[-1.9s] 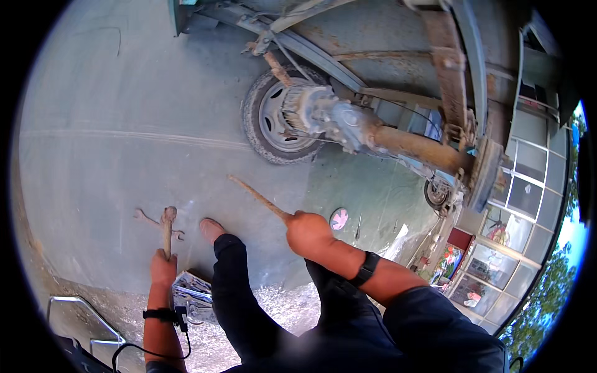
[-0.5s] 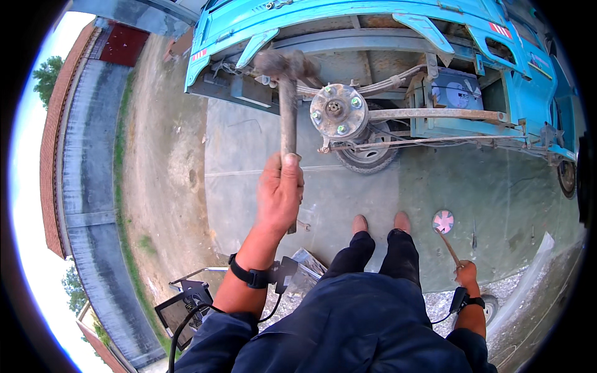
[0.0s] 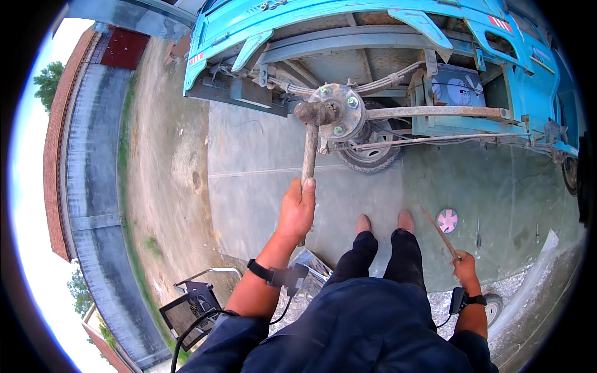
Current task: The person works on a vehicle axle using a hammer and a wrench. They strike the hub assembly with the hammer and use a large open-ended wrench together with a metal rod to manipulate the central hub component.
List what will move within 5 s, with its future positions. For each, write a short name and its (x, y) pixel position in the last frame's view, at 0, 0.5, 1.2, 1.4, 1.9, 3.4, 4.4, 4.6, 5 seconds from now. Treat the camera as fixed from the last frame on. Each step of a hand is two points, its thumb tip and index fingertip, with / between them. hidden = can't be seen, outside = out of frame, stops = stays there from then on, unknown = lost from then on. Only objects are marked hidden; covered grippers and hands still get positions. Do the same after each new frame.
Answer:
wooden-handled hammer: (310, 159) (312, 145) (296, 136) (297, 133) (250, 105) (291, 222) (330, 229) (314, 215) (271, 186)
rusty metal rod: (444, 237) (448, 240) (449, 238) (447, 238) (446, 239) (397, 227) (392, 217) (395, 217) (404, 219)
left hand: (310, 180)/(309, 191) (311, 164)/(308, 178) (300, 160)/(300, 175) (301, 158)/(298, 174) (258, 138)/(271, 150) (296, 225)/(298, 229) (334, 239)/(334, 242) (319, 229)/(319, 235) (288, 213)/(285, 211)
right hand: (456, 259)/(453, 256) (459, 262)/(456, 257) (460, 260)/(457, 257) (459, 260)/(456, 255) (458, 260)/(455, 257) (420, 249)/(419, 241) (412, 235)/(409, 231) (415, 236)/(413, 230) (422, 237)/(419, 232)

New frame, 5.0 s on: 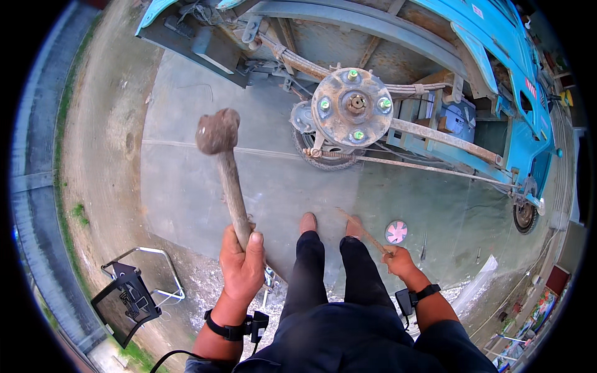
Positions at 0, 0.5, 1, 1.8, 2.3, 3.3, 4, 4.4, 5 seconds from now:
wooden-handled hammer: (233, 191) (310, 152) (68, 142) (240, 234) (228, 218) (228, 186) stops
rusty metal rod: (367, 234) (381, 238) (382, 233) (362, 227) (305, 197) (239, 207) (289, 207) (288, 192) (276, 186)
left hand: (257, 235)/(249, 228) (320, 203)/(321, 212) (294, 322)/(317, 213) (244, 250)/(251, 259) (226, 225)/(228, 226) (212, 194)/(229, 194) (281, 211)/(286, 216) (239, 224)/(238, 227) (234, 202)/(227, 200)
right hand: (385, 257)/(381, 250) (398, 260)/(393, 255) (399, 256)/(395, 249) (378, 243)/(375, 238) (326, 209)/(323, 201) (271, 244)/(270, 229) (327, 238)/(333, 237) (322, 212)/(320, 200) (321, 205)/(322, 198)

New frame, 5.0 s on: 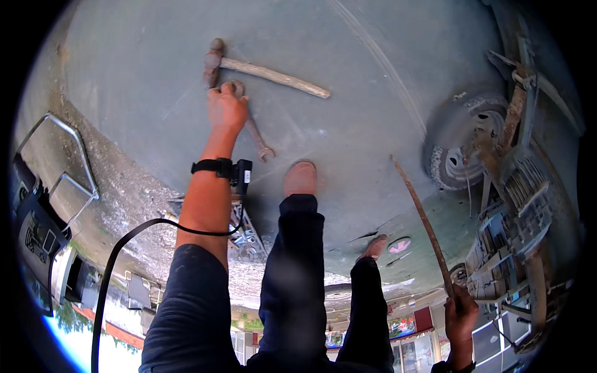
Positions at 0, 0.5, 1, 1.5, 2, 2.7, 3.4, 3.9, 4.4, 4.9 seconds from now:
rusty metal rod: (427, 225) (440, 237) (436, 244) (421, 234) (403, 107) stops
large open-ended wrench: (253, 126) (258, 126) (241, 132) (292, 301) hidden hidden hidden hidden hidden hidden
left hand: (245, 98)/(230, 85) (240, 96)/(223, 82) (224, 98)/(221, 96) (258, 253)/(263, 253) outside outside unknown
right hand: (452, 301)/(455, 288) (438, 303)/(444, 289) (433, 303)/(438, 289) (434, 286)/(435, 277) (451, 349)/(417, 332) outside/(498, 369) (518, 352)/(524, 337) outside/(497, 372) outside/(474, 362) (481, 352)/(482, 338)

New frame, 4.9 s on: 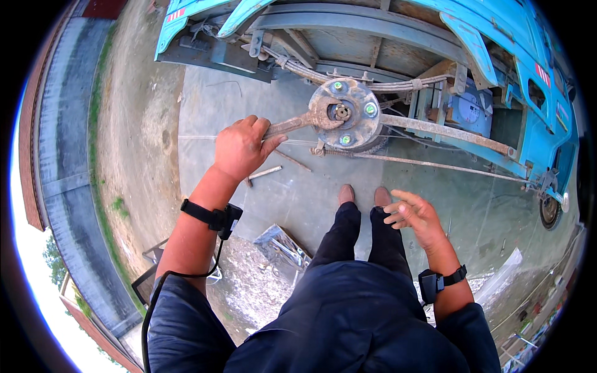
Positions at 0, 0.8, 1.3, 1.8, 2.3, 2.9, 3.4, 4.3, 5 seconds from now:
large open-ended wrench: (285, 127) (352, 171) (346, 174) (404, 134) (405, 123) (413, 107) (409, 91) (431, 91) (467, 176)
left hand: (281, 138)/(264, 133) (363, 183)/(366, 191) (353, 182)/(359, 191) (422, 133)/(439, 139) (294, 102)/(310, 98) (305, 104)/(318, 99) (305, 104)/(318, 100) (308, 98)/(319, 96) (353, 124)/(341, 78)
right hand: (401, 204)/(394, 194) (375, 218)/(362, 215) (343, 227)/(339, 217) (457, 156)/(447, 150) (473, 107)/(461, 109) (476, 76)/(465, 83) (456, 38)/(449, 49) (491, 49)/(480, 56) (529, 159)/(517, 160)

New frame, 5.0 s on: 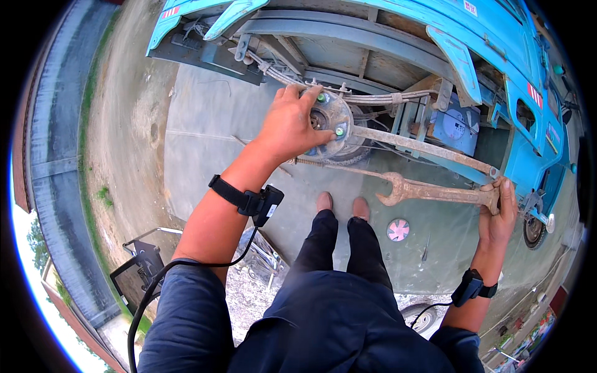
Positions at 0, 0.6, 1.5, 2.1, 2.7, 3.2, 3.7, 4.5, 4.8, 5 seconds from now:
large open-ended wrench: (442, 194) (437, 201) (417, 195) (279, 198) (249, 145) (262, 142) (264, 151) (310, 181) (310, 184) (308, 200)
left hand: (327, 134)/(318, 88) (321, 134)/(319, 88) (310, 133)/(287, 100) (304, 202)/(318, 191) (236, 160)/(229, 149) (252, 154)/(242, 143) (258, 162)/(247, 154) (312, 206)/(312, 211) (313, 208)/(309, 214) (309, 222)/(306, 227)
right hand: (510, 181)/(498, 181) (498, 188)/(486, 190) (482, 177)/(469, 179) (347, 202)/(336, 198) (312, 161)/(350, 96) (315, 160)/(341, 99) (316, 152)/(340, 102) (355, 192)/(368, 158) (357, 202)/(364, 176) (349, 201)/(353, 175)

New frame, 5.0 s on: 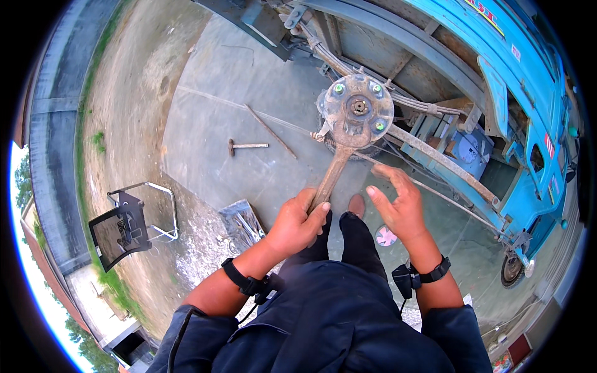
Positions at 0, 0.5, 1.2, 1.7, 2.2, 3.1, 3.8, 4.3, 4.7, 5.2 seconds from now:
rusty metal rod: (271, 131) (271, 131) (271, 131) (271, 131) (271, 131) (269, 133) (246, 128) (260, 150) (329, 202) (411, 134)
large open-ended wrench: (329, 182) (266, 194) (240, 181) (246, 186) (255, 187) (256, 186) (248, 187) (226, 194) (218, 182) (233, 163)
left hand: (326, 204)/(320, 209) (271, 208)/(272, 211) (242, 190)/(242, 194) (248, 194)/(248, 197) (256, 194)/(258, 195) (254, 193)/(255, 192) (247, 199)/(250, 196) (224, 210)/(227, 204) (220, 200)/(223, 209) (231, 185)/(233, 200)
right hand: (370, 192)/(379, 168) (360, 124)/(373, 96) (384, 124)/(389, 107) (384, 123)/(390, 105) (337, 155)/(337, 145) (294, 160)/(298, 152) (272, 164)/(278, 161) (305, 206)/(315, 207) (374, 240)/(372, 242) (446, 203)/(445, 214)

